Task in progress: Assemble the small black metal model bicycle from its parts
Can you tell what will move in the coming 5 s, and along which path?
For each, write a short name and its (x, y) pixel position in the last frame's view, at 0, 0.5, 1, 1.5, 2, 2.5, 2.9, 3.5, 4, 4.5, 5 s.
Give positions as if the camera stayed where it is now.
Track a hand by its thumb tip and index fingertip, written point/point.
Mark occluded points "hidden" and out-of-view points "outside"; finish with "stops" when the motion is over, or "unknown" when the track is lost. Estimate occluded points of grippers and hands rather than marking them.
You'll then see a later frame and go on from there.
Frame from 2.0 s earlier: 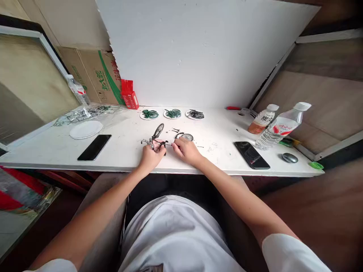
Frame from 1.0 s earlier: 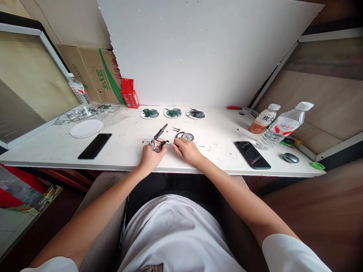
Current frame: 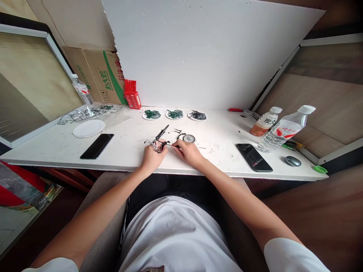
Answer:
small silver screwdriver: (174, 146) (173, 146) (173, 147) (173, 147) (173, 146) (172, 147) (171, 147) (171, 148) (171, 148) (176, 144) (179, 141)
right hand: (173, 147)/(175, 147) (173, 148)/(174, 148) (172, 148)/(173, 149) (173, 149)/(174, 151) (172, 148)/(173, 147) (171, 149)/(173, 148) (171, 149)/(174, 150) (172, 148)/(171, 153) (172, 147)/(172, 153) (180, 141)/(176, 145) (178, 141)/(179, 145)

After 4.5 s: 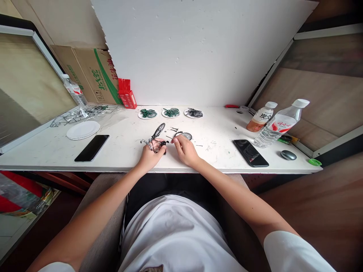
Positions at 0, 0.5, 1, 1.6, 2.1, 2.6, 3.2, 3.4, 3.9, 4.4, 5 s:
black model bicycle frame with front wheel: (156, 141) (157, 140) (159, 141) (165, 136) (162, 138) stops
small silver screwdriver: (172, 142) (176, 139) (176, 141) (180, 142) (176, 147) (176, 147) (175, 146) (175, 147) (172, 150) (172, 151) (172, 157)
left hand: (166, 146)/(165, 142) (159, 142)/(164, 142) (164, 145)/(166, 146) (163, 143)/(160, 140) (165, 140)/(162, 138) (169, 145)/(167, 139) stops
right hand: (176, 139)/(172, 144) (175, 139)/(175, 143) (170, 146)/(177, 145) (175, 141)/(180, 144) (172, 146)/(175, 149) (171, 145)/(176, 149) (170, 146)/(175, 149) (170, 146)/(175, 149) (171, 148)/(175, 150) (169, 151)/(173, 151) (167, 156)/(174, 156)

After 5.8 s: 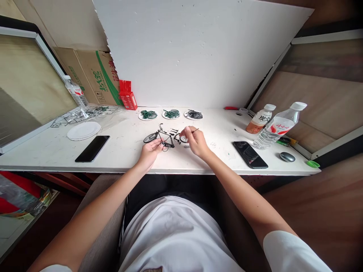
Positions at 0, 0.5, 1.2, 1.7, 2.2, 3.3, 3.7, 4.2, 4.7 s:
black model bicycle frame with front wheel: (162, 138) (163, 138) (164, 139) (162, 139) (159, 138) (161, 138) (162, 138) (162, 138) (144, 131)
loose spoked model wheel: (184, 138) (184, 138) (184, 138) (184, 138) (184, 138) (184, 138) (187, 138) (195, 130) (200, 127)
left hand: (166, 145)/(163, 139) (167, 146)/(165, 140) (169, 147)/(168, 144) (167, 146)/(165, 142) (164, 144)/(163, 141) (166, 145)/(165, 142) (167, 145)/(165, 142) (166, 145)/(165, 141) (147, 137)/(143, 130)
right hand: (186, 127)/(181, 138) (198, 130)/(204, 138) (192, 133)/(195, 134) (177, 144)/(180, 144) (177, 144)/(176, 144) (193, 132)/(188, 134) (182, 141)/(188, 140) (197, 128)/(198, 134) (203, 120)/(202, 129)

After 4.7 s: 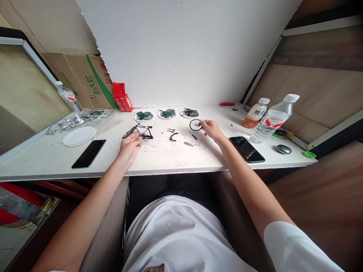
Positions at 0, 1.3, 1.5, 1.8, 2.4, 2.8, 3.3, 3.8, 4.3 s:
black model bicycle frame with front wheel: (140, 132) (147, 134) (149, 132) (150, 132) (158, 136) (160, 136) stops
loose spoked model wheel: (196, 125) (190, 136) stops
left hand: (143, 139)/(140, 132) (151, 141)/(147, 135) (153, 140)/(150, 135) (156, 139)/(153, 135) (162, 143)/(162, 139) (164, 145)/(161, 138) (166, 147)/(163, 141) stops
right hand: (198, 118)/(199, 127) (199, 126)/(195, 115) (193, 128)/(191, 111) (170, 137)/(172, 125) (169, 138)/(166, 139) (165, 143)/(163, 141) (166, 142)/(165, 143) (165, 142)/(167, 145) (164, 144)/(166, 146)

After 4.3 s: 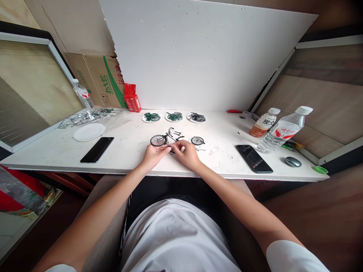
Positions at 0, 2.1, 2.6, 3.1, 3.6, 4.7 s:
right hand: (171, 146)/(172, 149) (187, 126)/(186, 127) (187, 131)/(188, 133) (190, 133)/(188, 133) (190, 133)/(188, 135) (173, 146)/(172, 148)

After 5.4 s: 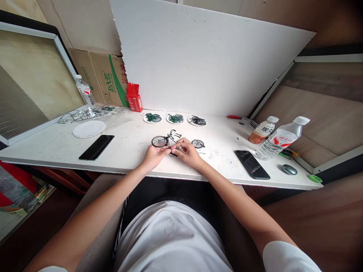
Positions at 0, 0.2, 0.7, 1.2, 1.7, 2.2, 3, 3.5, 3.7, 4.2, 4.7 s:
small black rod-shaped part: hidden hidden hidden hidden hidden hidden hidden hidden (203, 145) (206, 142) (180, 142)
right hand: (171, 150)/(171, 149) (172, 150)/(172, 149) (172, 151)/(172, 151) (173, 150)/(172, 151) (173, 151)/(173, 151) (172, 151)/(172, 152) (195, 143)/(197, 146) (204, 142)/(203, 142) (206, 149)/(203, 144) (211, 143)/(209, 143) (188, 139)/(184, 140)

